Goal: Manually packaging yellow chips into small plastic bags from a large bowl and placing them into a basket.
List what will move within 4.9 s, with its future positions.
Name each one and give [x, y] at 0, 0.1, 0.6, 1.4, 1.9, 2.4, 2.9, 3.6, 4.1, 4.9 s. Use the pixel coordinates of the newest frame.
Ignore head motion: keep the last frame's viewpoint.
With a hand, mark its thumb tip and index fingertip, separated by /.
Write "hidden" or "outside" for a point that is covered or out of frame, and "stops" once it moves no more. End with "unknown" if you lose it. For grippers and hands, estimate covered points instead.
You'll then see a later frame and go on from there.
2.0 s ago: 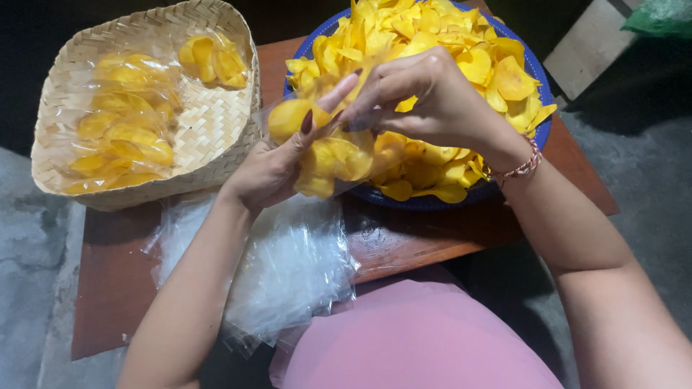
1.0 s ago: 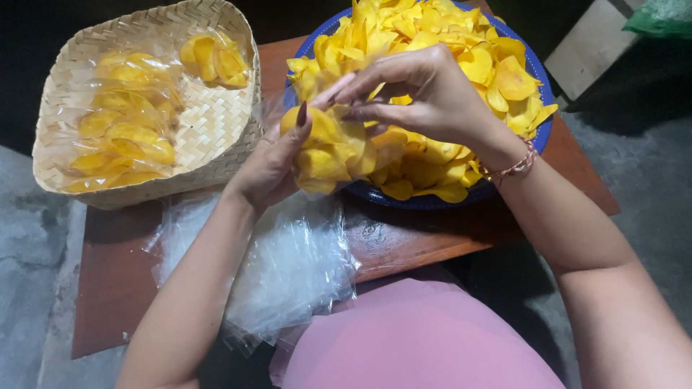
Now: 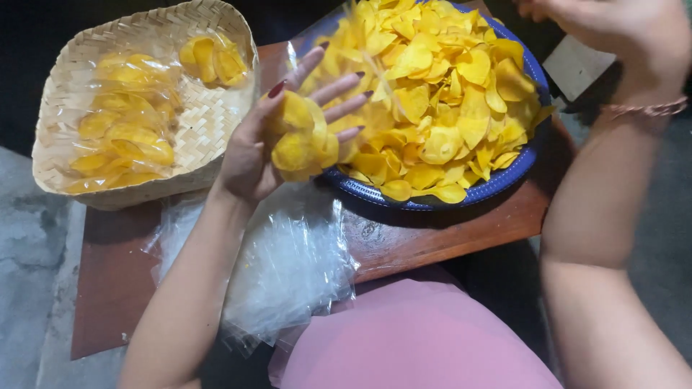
small clear plastic bag of chips: [322, 113] [321, 111] [323, 114] [326, 127] [325, 130] [321, 133] [318, 135] [305, 109] [333, 91] [340, 115]
large yellow chip: hidden [504, 49] [505, 40] [355, 60] [344, 73] [315, 101] [293, 111] [264, 90] hidden hidden
left hand: [285, 93]/[323, 53] [283, 91]/[320, 52] [285, 93]/[323, 56] [291, 105]/[327, 88] [289, 110]/[321, 95] [307, 119]/[339, 85] [317, 125]/[350, 95] [294, 99]/[308, 38] [291, 116]/[299, 39] [314, 95]/[322, 82]
right hand: [533, 13]/[523, 3] [531, 36]/[519, 24] [528, 33]/[518, 30] [410, 51]/[401, 38] [389, 77]/[378, 67] [359, 105]/[350, 96] [341, 113]/[324, 89] [392, 38]/[387, 13] [375, 59]/[383, 58] [369, 84]/[360, 78]

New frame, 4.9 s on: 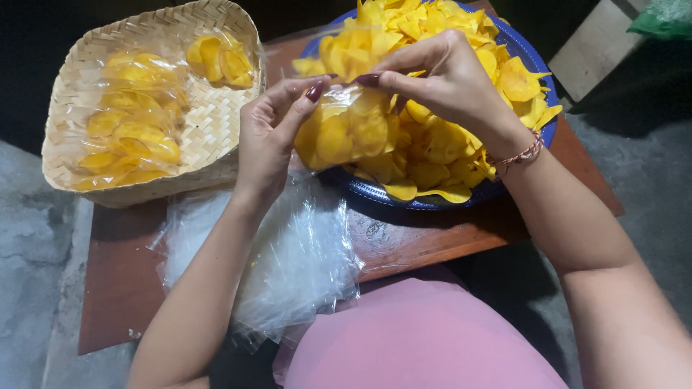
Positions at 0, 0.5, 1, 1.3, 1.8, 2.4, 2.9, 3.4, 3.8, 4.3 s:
small clear plastic bag of chips: [344, 113] [345, 118] [358, 132] [351, 129] [371, 156] [344, 111] [319, 74] [175, 42] [212, 64] [203, 58]
left hand: [318, 93]/[326, 81] [322, 104]/[328, 76] [307, 111]/[327, 111] [275, 117]/[313, 128] [339, 146]/[330, 95] [316, 127]/[339, 92] [313, 106]/[298, 77] [138, 91]/[65, 40] [125, 78]/[81, 41] [126, 86]/[83, 50]
right hand: [372, 83]/[364, 77] [366, 95]/[354, 82] [397, 76]/[374, 83] [390, 79]/[385, 99] [430, 106]/[387, 53] [364, 124]/[354, 97] [341, 92]/[343, 48] [208, 68]/[198, 35] [215, 43]/[204, 34] [192, 26]/[195, 34]

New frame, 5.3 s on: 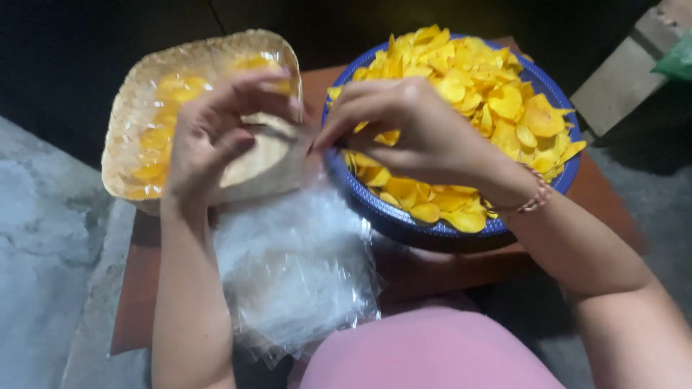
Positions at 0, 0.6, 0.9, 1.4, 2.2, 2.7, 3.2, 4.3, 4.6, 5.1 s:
small clear plastic bag of chips: [292, 146] [362, 87] [367, 71] [319, 55] [352, 83] [389, 146] [377, 122] [371, 118] [375, 127] [372, 139]
left hand: [266, 132]/[285, 85] [330, 115]/[326, 117] [328, 112]/[330, 92] [340, 115]/[334, 111] [356, 129]/[358, 134] [344, 125]/[350, 89] [321, 100]/[330, 79] [345, 129]/[353, 76] [361, 134]/[370, 82] [364, 150]/[369, 91]
right hand: [336, 143]/[316, 151] [409, 72]/[400, 67] [428, 54]/[431, 20] [387, 125]/[378, 118] [394, 101]/[386, 80] [387, 138]/[380, 130] [381, 104]/[432, 87] [413, 72]/[410, 82] [396, 115]/[369, 121] [400, 135]/[357, 118]

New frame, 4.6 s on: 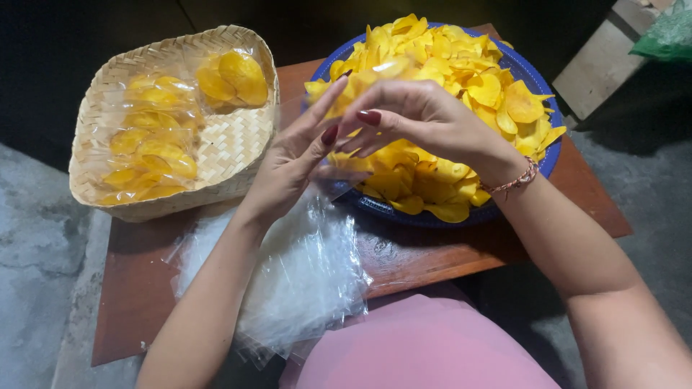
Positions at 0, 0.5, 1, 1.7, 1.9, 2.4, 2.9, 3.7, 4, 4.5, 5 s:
small clear plastic bag of chips: [351, 128] [348, 140] [356, 118] [357, 117] [358, 118] [356, 118] [353, 117] [347, 132] [345, 111] [344, 110] [334, 106]
yellow chip: hidden hidden hidden [416, 56] [378, 104] [335, 163] [334, 162] [335, 176] [320, 160] [317, 159] [313, 156]
yellow chip: hidden hidden hidden hidden hidden hidden [425, 78] [317, 152] hidden hidden hidden
left hand: [337, 135]/[345, 82] [341, 152]/[343, 91] [315, 123]/[330, 89] [310, 119]/[325, 85] [315, 123]/[333, 89] [304, 116]/[320, 84] [303, 115]/[317, 83] [311, 118]/[327, 90] [286, 105]/[301, 72] [287, 104]/[299, 71] [281, 101]/[291, 67]
right hand: [371, 115]/[346, 122] [375, 136]/[333, 119] [442, 45]/[447, 29] [432, 39]/[424, 37] [392, 81]/[391, 75] [413, 64]/[413, 54] [430, 56]/[423, 55] [387, 95]/[363, 86] [428, 64]/[403, 59] [403, 94]/[383, 78] [383, 113]/[361, 89]

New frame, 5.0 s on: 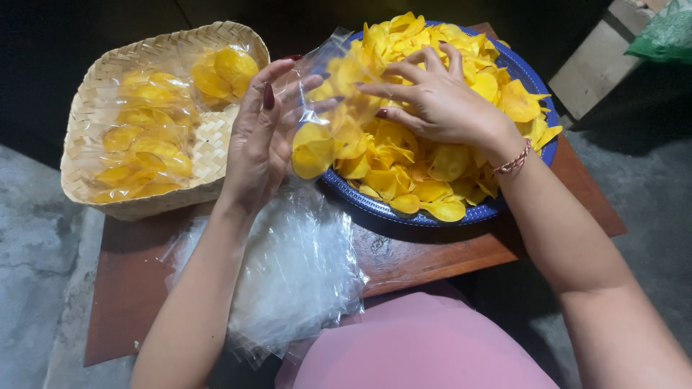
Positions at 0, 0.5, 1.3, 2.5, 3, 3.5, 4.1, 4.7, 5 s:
small clear plastic bag of chips: [333, 105] [331, 105] [347, 125] [347, 142] [263, 80] [259, 86] [269, 88] [327, 128] [337, 133]
yellow chip: [311, 155] [310, 154] [323, 168] hidden hidden hidden hidden hidden hidden
yellow chip: hidden [385, 73] [389, 87] [323, 142] hidden hidden hidden hidden hidden
yellow chip: hidden hidden hidden hidden hidden [318, 87] [354, 74] [366, 64] [330, 107]
left hand: [280, 99]/[290, 65] [279, 98]/[286, 65] [296, 112]/[319, 82] [311, 117]/[336, 89] [201, 78]/[201, 33] [201, 83]/[202, 36] [204, 84]/[209, 37] [257, 96]/[288, 54] [267, 97]/[305, 56]
right hand: [382, 112]/[360, 88] [406, 61]/[399, 51] [400, 61]/[404, 52] [359, 141]/[338, 137] [430, 42]/[403, 33] [303, 112]/[304, 73] [366, 85]/[376, 75] [402, 69]/[400, 50] [360, 108]/[357, 98]

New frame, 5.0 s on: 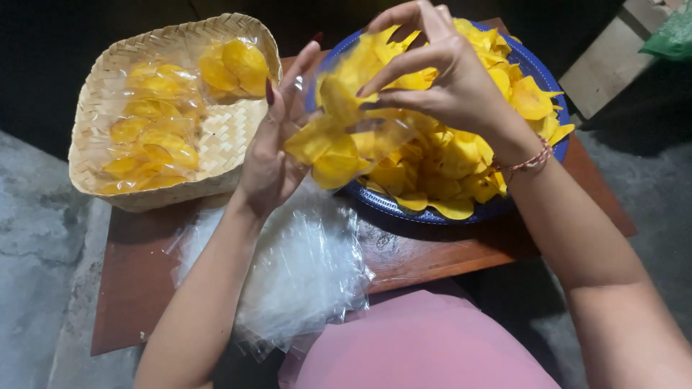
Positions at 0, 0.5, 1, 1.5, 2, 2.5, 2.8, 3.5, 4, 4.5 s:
small clear plastic bag of chips: [346, 128] [362, 152] [326, 89] [359, 91] [350, 94] [359, 97] [366, 105] [352, 112] [344, 86] [183, 8]
left hand: [277, 89]/[315, 48] [341, 140]/[363, 105] [277, 94]/[282, 35] [340, 129]/[336, 73] [328, 106]/[330, 98] [322, 106]/[330, 81] [312, 101]/[324, 80] [290, 97]/[307, 91] [321, 114]/[315, 102] [155, 79]/[111, 51]
right hand: [369, 102]/[367, 92] [353, 127]/[353, 105] [380, 78]/[397, 42] [391, 62]/[405, 56] [380, 99]/[370, 92] [380, 97]/[367, 82] [396, 86]/[384, 67] [381, 124]/[366, 104] [376, 139]/[364, 55] [213, 47]/[212, 9]

